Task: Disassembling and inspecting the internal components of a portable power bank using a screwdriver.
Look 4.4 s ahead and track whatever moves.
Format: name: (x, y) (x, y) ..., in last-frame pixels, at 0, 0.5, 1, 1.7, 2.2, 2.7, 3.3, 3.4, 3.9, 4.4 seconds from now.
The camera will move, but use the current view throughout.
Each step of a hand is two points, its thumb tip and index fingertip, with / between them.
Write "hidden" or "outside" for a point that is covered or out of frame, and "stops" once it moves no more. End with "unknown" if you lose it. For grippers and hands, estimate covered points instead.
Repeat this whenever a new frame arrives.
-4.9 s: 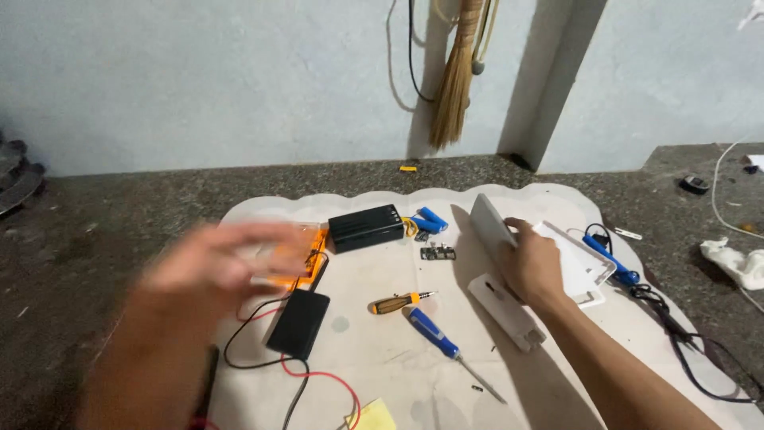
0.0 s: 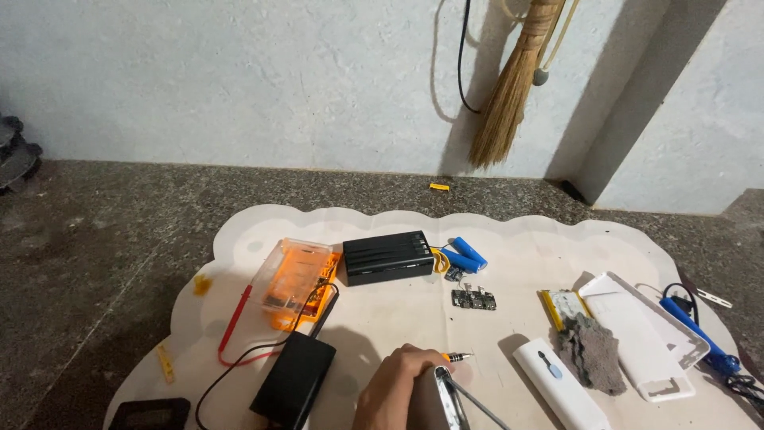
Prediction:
silver power bank: (437, 404) (378, 382) (351, 375) (353, 373) (349, 375) (350, 374) (317, 365) (315, 363) stops
blue-handled screwdriver: hidden (568, 388) outside outside outside outside outside (450, 428) outside outside
left hand: (459, 394)/(438, 353) (320, 329)/(372, 310) (275, 347)/(348, 327) (273, 341)/(352, 327) (271, 342)/(351, 327) (275, 332)/(349, 327) (242, 330)/(326, 303) (234, 333)/(320, 301) (239, 323)/(320, 293) (239, 328)/(315, 296)

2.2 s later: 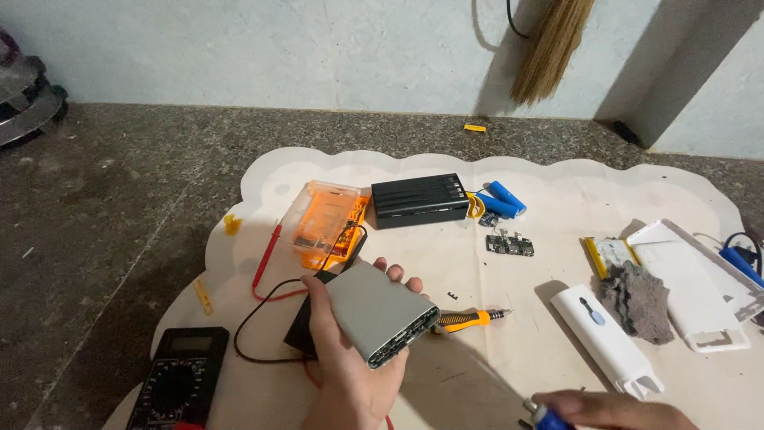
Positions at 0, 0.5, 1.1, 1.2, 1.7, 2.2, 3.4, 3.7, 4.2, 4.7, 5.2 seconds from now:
silver power bank: (380, 312) (380, 311) (347, 300) (345, 299) (345, 290) (344, 293) (324, 274) (342, 276) (352, 279) (358, 280) (361, 282)
blue-handled screwdriver: (537, 412) (515, 397) (476, 370) (481, 366) (457, 389) (454, 388) (474, 377) (486, 366) (479, 364) (486, 376) (495, 373)
left hand: (300, 277)/(381, 266) (303, 266)/(378, 265) (271, 263)/(355, 240) (263, 266)/(349, 238) (267, 256)/(348, 230) (267, 261)/(344, 232) (254, 261)/(323, 236) (266, 257)/(332, 239) (283, 253)/(325, 243) (343, 242)/(317, 233) (335, 241)/(339, 240)
right hand: (581, 417)/(549, 403) (565, 423)/(545, 405) (516, 389)/(496, 363) (523, 380)/(502, 354) (448, 397)/(445, 368) (444, 396)/(445, 364) (476, 392)/(470, 364) (478, 382)/(470, 345) (477, 377)/(471, 341) (487, 390)/(476, 350) (493, 395)/(486, 367)

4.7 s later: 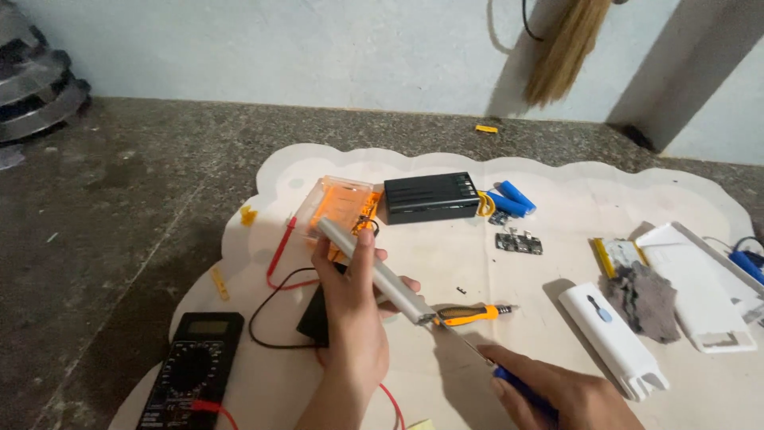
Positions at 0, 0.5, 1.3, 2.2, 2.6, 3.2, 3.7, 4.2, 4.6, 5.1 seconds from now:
blue-handled screwdriver: (497, 370) (506, 367) (515, 347) (493, 387) stops
left hand: (364, 233)/(336, 225) (356, 231)/(358, 232) (308, 245)/(364, 233) (329, 244)/(354, 233) (332, 243)/(351, 232) (341, 240)/(354, 229) (350, 239)/(354, 225) (339, 238)/(357, 230) (340, 235)/(357, 232) (345, 241)/(359, 231)
right hand: (498, 383)/(487, 345) (504, 387)/(497, 361) (512, 362)/(510, 337) (493, 403)/(510, 375) (492, 403)/(508, 378) (499, 408)/(508, 376) (502, 401)/(511, 375) (495, 406)/(506, 376) (495, 403)/(507, 379) (491, 399)/(504, 375)

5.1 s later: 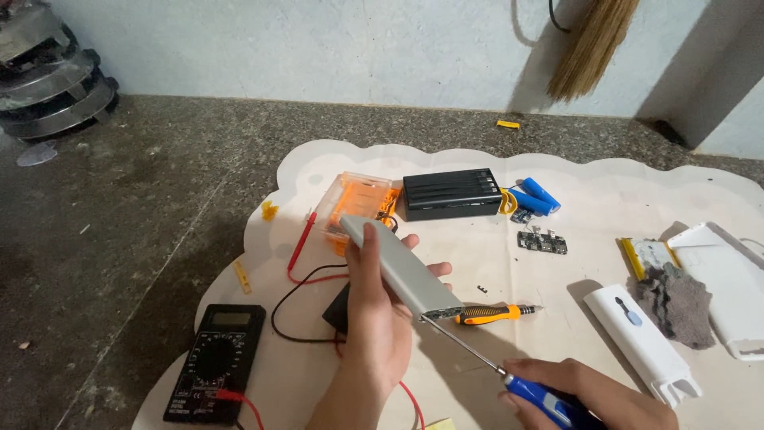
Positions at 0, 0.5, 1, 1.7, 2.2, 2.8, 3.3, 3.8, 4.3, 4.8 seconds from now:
silver power bank: (400, 266) (388, 276) (367, 277) (354, 276) (341, 274) (343, 270) (399, 282) (441, 296) (440, 297) (432, 296)
blue-handled screwdriver: (509, 380) (489, 396) (479, 393) (480, 393) (472, 392) (476, 384) (531, 356) (513, 357) stops
left hand: (365, 231)/(378, 223) (371, 244)/(381, 235) (352, 242)/(330, 239) (348, 247)/(303, 244) (337, 247)/(277, 246) (356, 245)/(261, 242) (387, 249)/(343, 221) (451, 273)/(413, 235) (441, 267)/(417, 240) (425, 259)/(433, 244)
right hand: (510, 395)/(524, 372) (494, 403)/(493, 380) (480, 403)/(489, 383) (481, 404)/(491, 384) (474, 403)/(484, 382) (478, 386)/(486, 374) (508, 382)/(504, 370) (490, 376)/(488, 391) stops

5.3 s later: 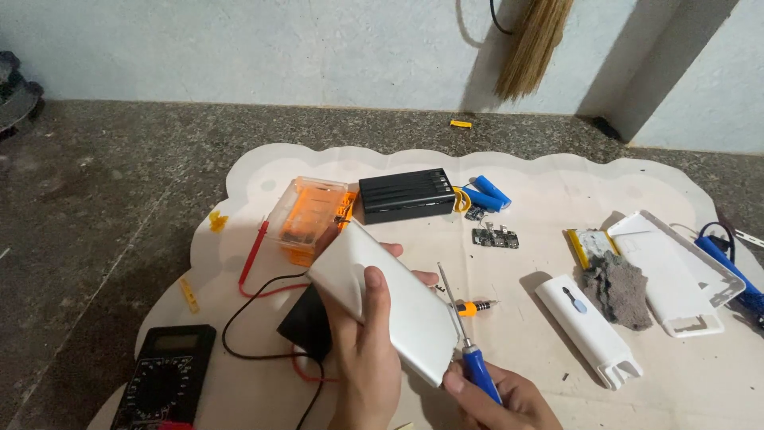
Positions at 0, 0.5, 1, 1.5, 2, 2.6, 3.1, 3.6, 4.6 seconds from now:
silver power bank: (384, 301) (381, 301) (378, 301) (386, 304) (385, 307) (383, 306) (384, 304) (351, 293) (339, 278)
blue-handled screwdriver: (470, 351) (461, 344) (452, 356) (458, 353) (464, 352) (464, 350) (465, 353) (462, 360) (500, 337)
blue-green circuit board: hidden hidden hidden hidden hidden (445, 355) (444, 365) (440, 357) (478, 324)
left hand: (370, 266)/(377, 249) (361, 261)/(372, 246) (356, 265)/(376, 253) (358, 261)/(382, 252) (352, 262)/(381, 252) (332, 258)/(364, 249) (335, 255)/(384, 249) (279, 253)/(338, 236) (256, 266)/(327, 230)
right hand: (451, 365)/(450, 381) (447, 365)/(442, 375) (436, 364)/(436, 385) (443, 362)/(439, 396) (446, 363)/(444, 396) (446, 366)/(443, 398) (446, 371)/(448, 401) (450, 384)/(451, 406) (475, 345)/(475, 367)

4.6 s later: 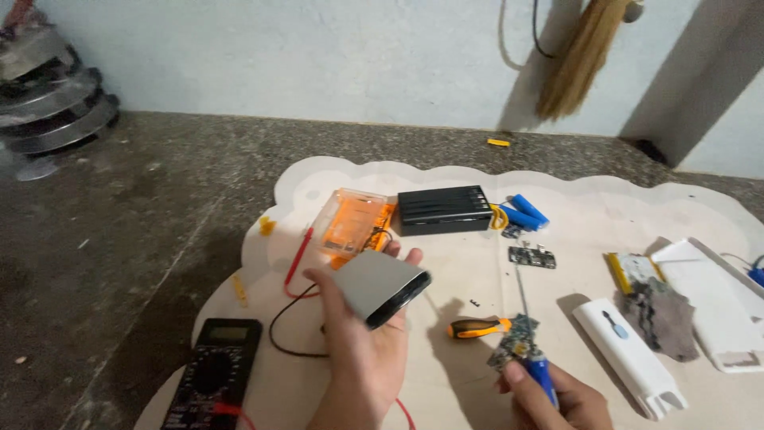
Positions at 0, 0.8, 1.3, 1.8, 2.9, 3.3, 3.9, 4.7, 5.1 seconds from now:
silver power bank: (380, 287) (390, 289) (390, 291) (387, 291) (400, 307) (404, 295) (390, 294) stops
blue-handled screwdriver: (535, 358) (538, 368) (524, 363) (520, 360) (599, 342) (565, 323) outside outside outside
blue-green circuit board: (513, 343) (519, 344) (502, 344) (498, 354) (455, 408) stops
left hand: (306, 270)/(370, 241) (313, 271)/(381, 250) (313, 268)/(382, 249) (313, 269)/(381, 248) (344, 272)/(398, 250) (328, 270)/(394, 254) (319, 271)/(377, 252) stops
right hand: (508, 365)/(507, 387) (510, 372)/(509, 381) (497, 366)/(499, 379) (499, 362)/(500, 373) (588, 345)/(551, 336) (555, 357)/(560, 317) outside outside outside

